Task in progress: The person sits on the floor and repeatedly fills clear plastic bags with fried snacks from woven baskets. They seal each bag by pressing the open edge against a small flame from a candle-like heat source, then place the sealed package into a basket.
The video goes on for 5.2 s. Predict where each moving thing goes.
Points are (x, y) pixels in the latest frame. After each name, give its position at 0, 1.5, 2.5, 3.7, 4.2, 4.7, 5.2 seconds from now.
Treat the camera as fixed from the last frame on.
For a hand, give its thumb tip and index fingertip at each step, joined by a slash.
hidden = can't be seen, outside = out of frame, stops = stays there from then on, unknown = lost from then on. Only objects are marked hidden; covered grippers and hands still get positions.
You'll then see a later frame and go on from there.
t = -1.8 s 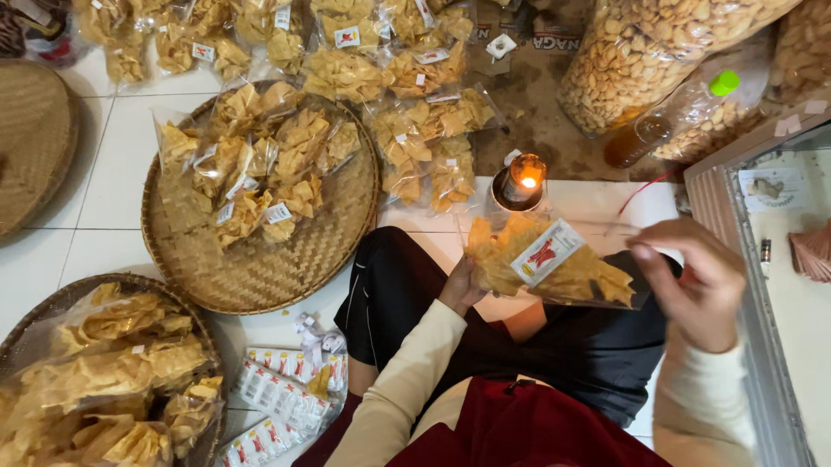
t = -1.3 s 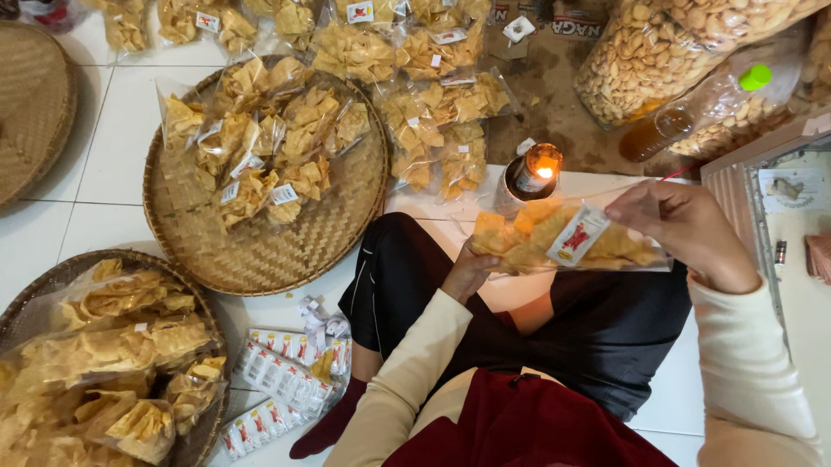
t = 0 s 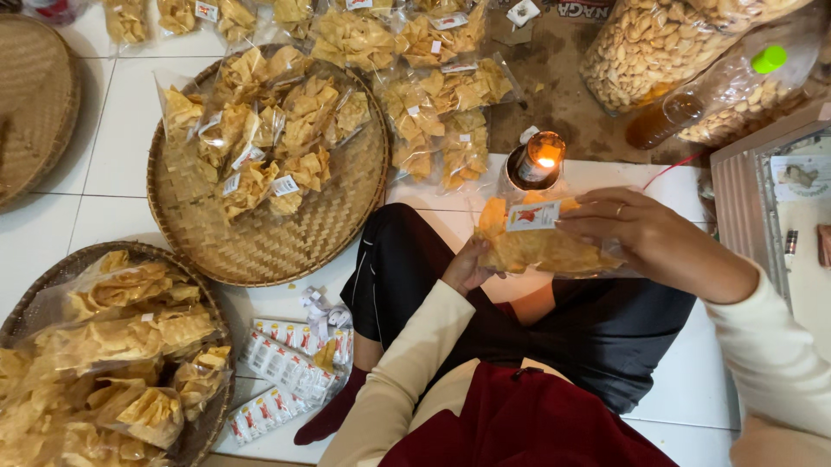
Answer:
clear plastic bag of fried chips: (551, 240) (553, 243) (489, 241) (499, 230) (501, 242) (502, 244) (508, 241)
left hand: (485, 242)/(504, 230) (477, 230)/(513, 237) (456, 227)/(481, 225) (502, 265)/(484, 208) (495, 264)/(491, 221) (497, 264)/(494, 234) (500, 259)/(503, 231)
right hand: (608, 250)/(565, 224) (625, 244)/(575, 216) (499, 270)/(507, 223) (499, 273)/(495, 250) (494, 266)/(499, 227) (597, 160)/(601, 154) (532, 119)/(542, 119)

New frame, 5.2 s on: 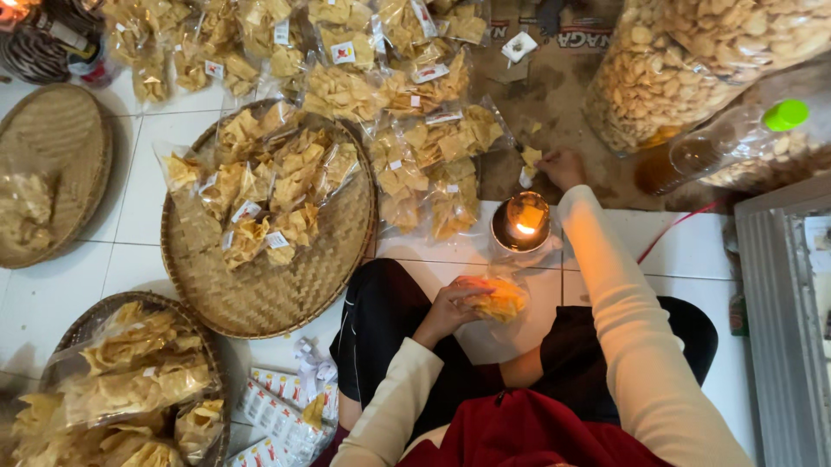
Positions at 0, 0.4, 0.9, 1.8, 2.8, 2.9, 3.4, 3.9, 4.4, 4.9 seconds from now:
clear plastic bag of fried chips: (496, 298) (500, 286) (498, 312) (514, 336) (513, 337) (510, 337) (514, 381) (515, 405) (505, 295) (488, 292)
loose yellow fried chip: (531, 158) (554, 142) (553, 267) (530, 325) hidden hidden hidden hidden hidden hidden
left hand: (488, 317)/(490, 287) (479, 292)/(484, 276) (477, 291)/(497, 283) (507, 356)/(522, 312) (516, 355)/(526, 310) (513, 352)/(525, 310) (475, 398)/(521, 354) (476, 356)/(484, 318) (491, 331)/(477, 283) (482, 319)/(476, 266)
right hand: (529, 157)/(540, 156) (551, 148)/(554, 148) (571, 274)/(579, 263) (541, 328)/(552, 322) (523, 329)/(522, 322) (529, 321)/(525, 312) (508, 361)/(493, 335) (516, 408)/(503, 377) (505, 322)/(508, 283) (500, 286)/(491, 262)

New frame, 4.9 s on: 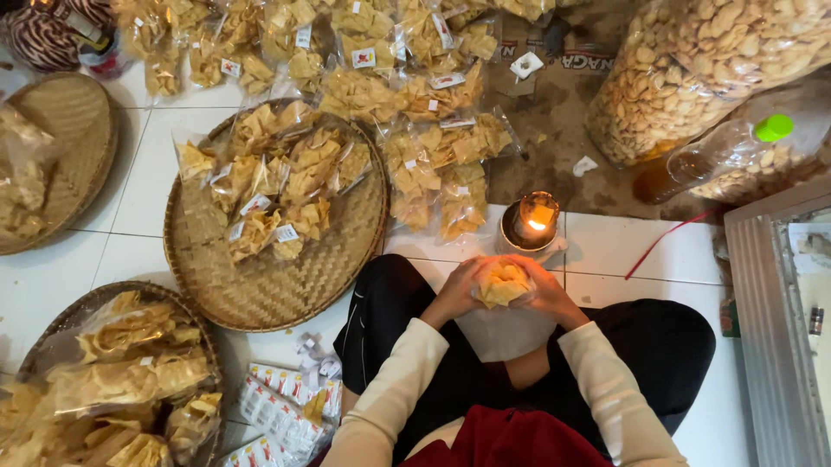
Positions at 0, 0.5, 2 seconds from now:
right hand: (515, 274)/(504, 255) (501, 299)/(502, 258) (501, 293)/(505, 256)

